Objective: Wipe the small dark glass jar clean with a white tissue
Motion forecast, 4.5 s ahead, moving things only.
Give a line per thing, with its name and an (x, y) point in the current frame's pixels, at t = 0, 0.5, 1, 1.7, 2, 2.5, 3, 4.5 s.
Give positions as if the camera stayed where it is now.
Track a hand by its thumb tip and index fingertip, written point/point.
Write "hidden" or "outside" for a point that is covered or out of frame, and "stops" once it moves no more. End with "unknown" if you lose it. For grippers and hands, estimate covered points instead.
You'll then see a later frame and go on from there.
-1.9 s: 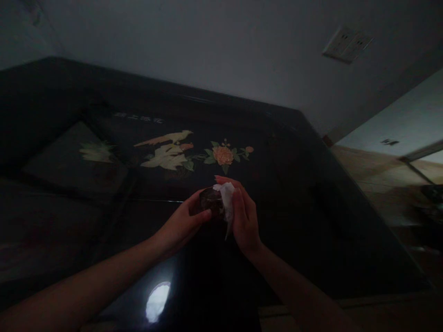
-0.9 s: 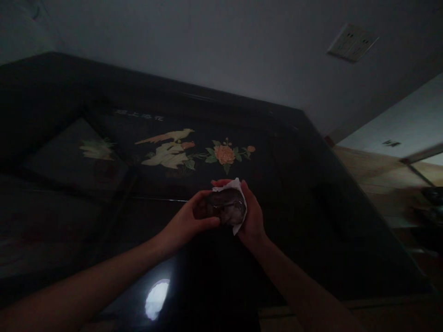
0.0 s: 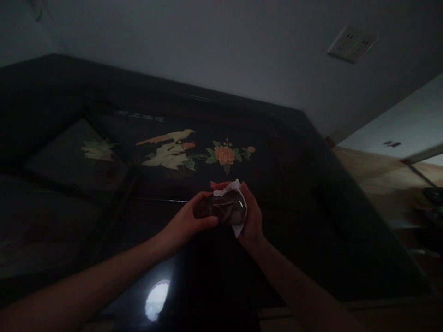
small dark glass jar: (221, 208) (203, 206) (222, 209) (209, 208) (222, 209) (204, 207) (219, 208) (211, 205)
white tissue: (239, 199) (214, 207) (239, 199) (223, 203) (238, 197) (215, 205) (237, 199) (225, 202)
right hand: (243, 183)/(222, 190) (223, 207)/(207, 196) (239, 184)/(220, 190) (231, 195)/(216, 192) (241, 185)/(223, 192) (224, 203)/(211, 195) (240, 183)/(219, 188) (233, 195)/(220, 183)

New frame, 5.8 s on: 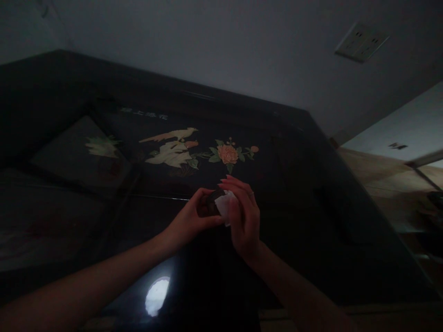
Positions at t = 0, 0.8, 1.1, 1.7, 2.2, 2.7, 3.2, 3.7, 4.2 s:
small dark glass jar: (210, 204) (225, 205) (213, 204) (223, 205) (216, 205) (215, 204) (225, 206) (208, 203) (224, 208)
white tissue: (224, 206) (243, 198) (227, 204) (241, 199) (234, 205) (232, 202) (243, 201) (220, 206) (243, 203)
right hand: (232, 201)/(219, 188) (244, 180)/(224, 186) (234, 198)/(221, 191) (243, 180)/(222, 185) (241, 192)/(224, 186) (239, 190)/(221, 186) (246, 181)/(223, 187) (229, 203)/(216, 191) (244, 181)/(224, 184)

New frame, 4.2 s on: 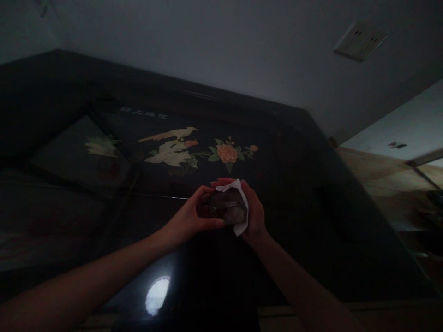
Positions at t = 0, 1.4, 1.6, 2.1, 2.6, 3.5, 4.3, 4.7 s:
small dark glass jar: (223, 206) (223, 203) (210, 200) (215, 204) (219, 204) (224, 204) (209, 184) (211, 184)
white tissue: (242, 201) (239, 197) (226, 201) (233, 203) (236, 201) (241, 202) (227, 193) (236, 186)
left hand: (226, 223)/(219, 196) (224, 217)/(220, 195) (224, 216)/(218, 194) (225, 221)/(218, 197) (225, 221)/(219, 195) (224, 217)/(221, 193) (201, 183)/(208, 172) (199, 181)/(212, 182)
right hand: (242, 179)/(222, 182) (246, 182)/(224, 184) (237, 194)/(222, 183) (241, 185)/(222, 183) (244, 186)/(224, 183) (246, 177)/(229, 177) (229, 183)/(223, 174) (243, 176)/(237, 170)

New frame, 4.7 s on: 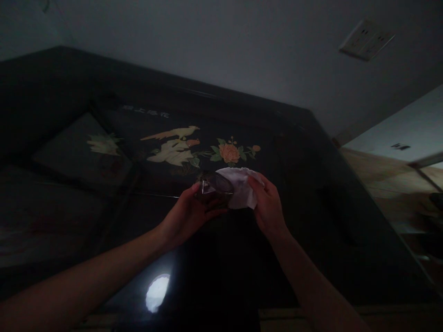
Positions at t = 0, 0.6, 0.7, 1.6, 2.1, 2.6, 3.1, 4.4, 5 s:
small dark glass jar: (215, 185) (200, 191) (197, 193) hidden hidden (194, 194) hidden hidden (197, 196)
white tissue: (240, 187) (221, 194) (220, 195) (201, 213) (202, 211) (215, 212) (207, 203) (200, 206) (214, 203)
left hand: (203, 182)/(216, 183) (192, 175)/(215, 177) (191, 176)/(214, 175) (196, 178)/(216, 182) (199, 182)/(216, 189) (192, 180)/(206, 179) (199, 181)/(214, 182) (199, 182)/(214, 181) (191, 182)/(206, 183)
right hand: (247, 177)/(241, 171) (221, 216)/(212, 196) (218, 220)/(209, 199) (205, 234)/(192, 206) (196, 240)/(192, 200) (213, 232)/(198, 203) (208, 217)/(197, 188) (199, 223)/(193, 192) (215, 217)/(205, 189)

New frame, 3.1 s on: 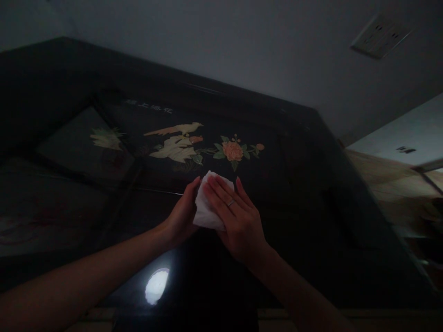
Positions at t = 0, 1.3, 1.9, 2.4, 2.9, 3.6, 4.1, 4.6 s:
small dark glass jar: hidden hidden (200, 193) (204, 185) (204, 188) (200, 191) (198, 194) hidden
white tissue: (211, 201) (204, 205) (218, 201) (203, 216) (215, 217) (207, 200) (211, 196) (206, 201)
left hand: (203, 179)/(218, 180) (203, 179)/(218, 179) (194, 179)/(210, 180) (193, 179)/(218, 186) (196, 178)/(217, 178) (201, 178)/(215, 177) stops
right hand: (212, 216)/(202, 186) (203, 221)/(197, 189) (220, 216)/(210, 187) (204, 239)/(192, 205) (213, 248)/(201, 209) (210, 215)/(198, 186) (215, 210)/(203, 182) (209, 216)/(198, 189)

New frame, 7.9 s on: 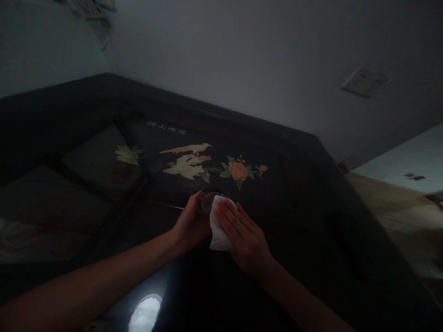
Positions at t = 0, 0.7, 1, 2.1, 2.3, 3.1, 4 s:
small dark glass jar: (207, 204) (214, 199) (210, 207) (219, 202) (219, 201) (221, 199) (210, 211)
white tissue: (221, 222) (212, 230) (225, 218) (213, 235) (219, 221) (215, 229) (224, 223)
left hand: (208, 194)/(218, 196) (207, 195)/(226, 199) (211, 196)/(224, 196) (214, 196)/(228, 199) stops
right hand: (229, 235)/(216, 212) (219, 244)/(207, 218) (231, 234)/(221, 207) (218, 249)/(205, 221) (222, 237)/(213, 209) (220, 242)/(208, 215) (227, 240)/(216, 212)

